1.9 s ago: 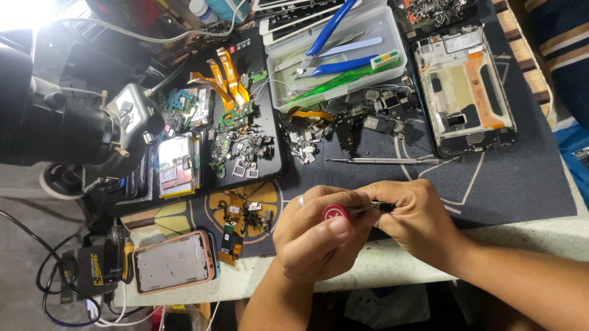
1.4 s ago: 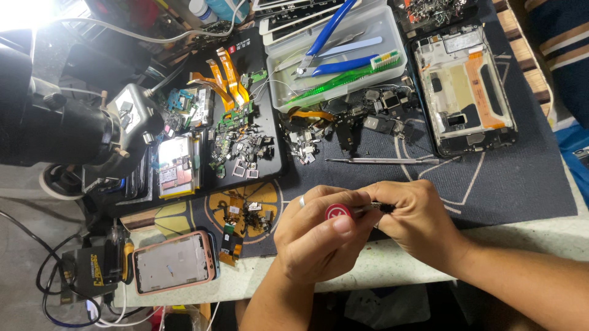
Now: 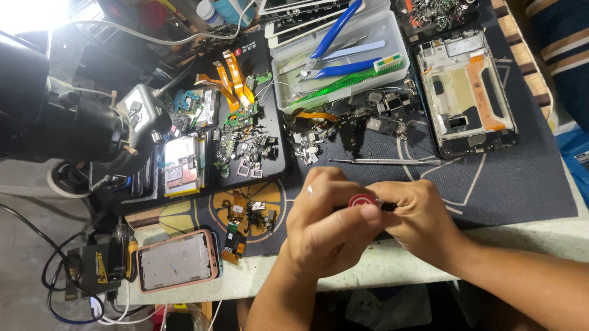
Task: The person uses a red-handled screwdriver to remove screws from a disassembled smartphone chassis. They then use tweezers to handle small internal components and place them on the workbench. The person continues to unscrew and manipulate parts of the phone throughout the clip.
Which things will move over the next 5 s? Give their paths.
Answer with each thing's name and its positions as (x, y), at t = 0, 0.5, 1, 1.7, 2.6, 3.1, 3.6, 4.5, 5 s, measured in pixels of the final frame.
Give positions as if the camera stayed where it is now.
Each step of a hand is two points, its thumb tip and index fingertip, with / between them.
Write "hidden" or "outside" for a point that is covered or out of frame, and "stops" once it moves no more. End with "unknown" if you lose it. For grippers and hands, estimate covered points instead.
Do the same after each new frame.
red-capped precision screwdriver: (368, 204) (365, 197) (362, 194) (362, 199) (341, 185) (294, 160) (307, 155) (239, 167) (232, 175)
white-edged smartphone screen assembly: (387, 207) (387, 205) (385, 205) (383, 205) (371, 202) (362, 199) (360, 191) (369, 192) (381, 194)
left hand: (386, 213)/(375, 199) (383, 204)/(368, 196) (375, 201)/(362, 190) (377, 207)/(350, 192) (359, 194)/(310, 171) (306, 161)/(249, 139) (321, 160)/(266, 133) (227, 165)/(197, 143) (211, 169)/(194, 149)
right hand: (363, 208)/(359, 201) (367, 212)/(358, 199) (374, 211)/(356, 193) (369, 212)/(359, 195) (365, 209)/(357, 197) (371, 194)/(363, 184) (369, 186)/(363, 180) (393, 187)/(386, 172) (399, 193)/(393, 176)

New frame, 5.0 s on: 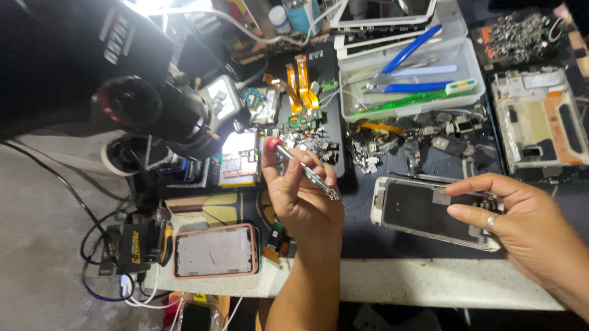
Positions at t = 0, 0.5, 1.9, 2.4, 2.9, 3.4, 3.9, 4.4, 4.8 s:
red-capped precision screwdriver: (306, 170) (319, 192) (366, 216) (368, 216) (381, 214) (383, 212) (382, 213) (384, 214) (385, 209)
white-edged smartphone screen assembly: (434, 212) (435, 224) (433, 235) stops
left hand: (291, 161)/(270, 139) (329, 200)/(276, 187) (372, 219)/(347, 212) (373, 218)/(354, 209) (382, 217)/(374, 209) (383, 213)/(376, 204) (388, 214)/(374, 204) (388, 214)/(376, 200) (390, 214)/(378, 200)
right hand: (456, 213)/(449, 196) (439, 261)/(441, 199) (439, 274)/(436, 211) (439, 274)/(435, 213) (441, 274)/(434, 212) (440, 272)/(433, 212) (441, 273)/(434, 212) (441, 272)/(435, 212) (446, 274)/(435, 212)

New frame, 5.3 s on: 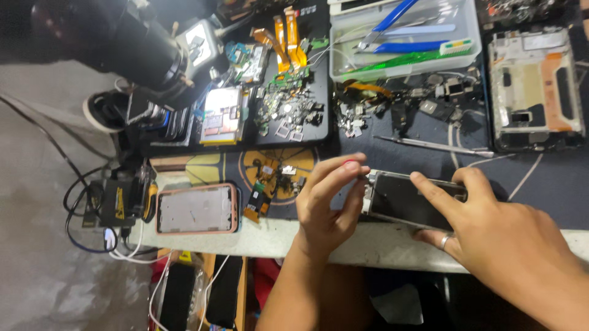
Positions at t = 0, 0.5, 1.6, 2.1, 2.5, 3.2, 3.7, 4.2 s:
red-capped precision screwdriver: (360, 172) (360, 176) (349, 181) (335, 190) (342, 190) (345, 187) stops
white-edged smartphone screen assembly: (414, 200) (405, 200) (401, 204) stops
left hand: (363, 179)/(351, 164) (363, 178)/(352, 166) (355, 183)/(322, 160) (344, 189)/(315, 178) (352, 190)/(331, 184) (353, 188)/(335, 182) (358, 187)/(338, 180) (355, 191)/(341, 182)
right hand: (424, 242)/(420, 179) (393, 217)/(386, 186) (391, 199)/(388, 187) (379, 233)/(374, 186) (380, 230)/(374, 188) stops

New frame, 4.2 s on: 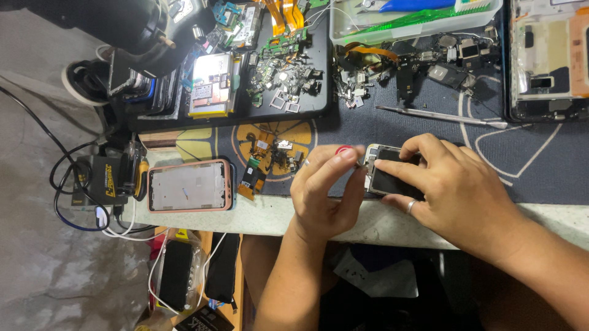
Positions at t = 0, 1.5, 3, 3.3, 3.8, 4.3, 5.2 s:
red-capped precision screwdriver: (353, 159) (365, 157) (343, 162) (359, 161) stops
white-edged smartphone screen assembly: (408, 177) (418, 176) (418, 174) (419, 176) (421, 173) stops
left hand: (359, 164)/(345, 153) (366, 163)/(359, 152) (356, 168)/(313, 151) (369, 170)/(336, 147) (369, 163)/(346, 156) (373, 162)/(355, 155) (369, 162)/(347, 151)
right hand: (387, 206)/(381, 164) (388, 206)/(383, 160) (397, 185)/(395, 174) (390, 179)/(389, 171) (392, 202)/(387, 171) stops

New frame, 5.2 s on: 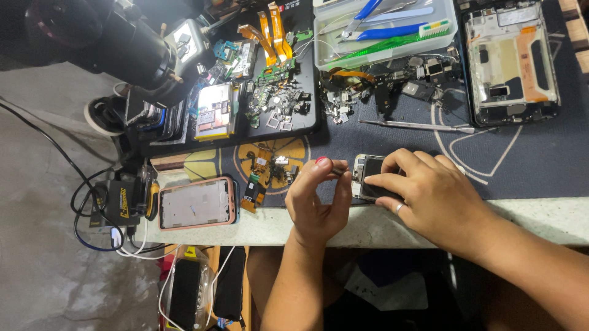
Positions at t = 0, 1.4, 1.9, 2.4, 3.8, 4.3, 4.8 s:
red-capped precision screwdriver: (336, 170) (346, 171) (349, 170) (348, 169) (341, 172) stops
left hand: (347, 171)/(323, 161) (362, 172)/(340, 163) (355, 172)/(336, 162) (355, 170)/(338, 159) (349, 173)/(325, 164) (341, 176)/(305, 161) (345, 177)/(312, 163)
right hand: (378, 207)/(367, 180) (379, 207)/(367, 180) (382, 207)/(368, 181) (383, 206)/(371, 180) (377, 202)/(370, 180) (376, 195)/(375, 185) (375, 183)/(371, 174)

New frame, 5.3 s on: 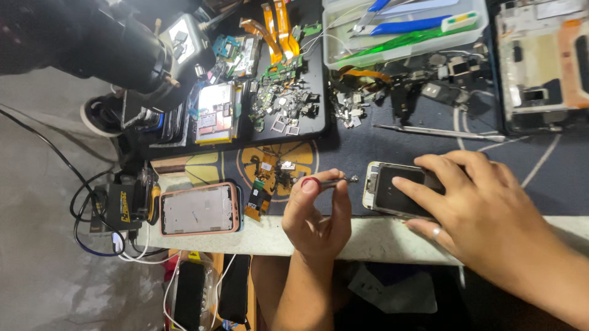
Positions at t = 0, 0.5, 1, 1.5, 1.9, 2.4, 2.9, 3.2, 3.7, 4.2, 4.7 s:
red-capped precision screwdriver: (330, 183) (331, 187) (330, 192) (320, 197) (334, 195) (333, 197) (330, 201) (330, 201) (331, 201) (344, 195) (343, 194)
white-edged smartphone screen assembly: (417, 192) (413, 202) (411, 201) (397, 187) (415, 194) (407, 194) stops
left hand: (340, 183)/(308, 186) (346, 188)/(308, 186) (345, 192)/(307, 194) (332, 193)/(298, 197) (342, 194)/(311, 195) (341, 196)/(309, 198) (338, 199)/(306, 203) (339, 200)/(306, 203) (339, 198)/(306, 200) (350, 194)/(325, 192) (351, 193)/(323, 189)
right hand: (411, 228)/(402, 179) (416, 234)/(395, 184) (408, 232)/(391, 185) (411, 232)/(400, 171) (454, 246)/(477, 178) (457, 238)/(466, 178) (464, 233)/(472, 194) (464, 232)/(474, 197) (465, 231)/(478, 197) (473, 200)/(474, 184) (475, 198)/(475, 187)

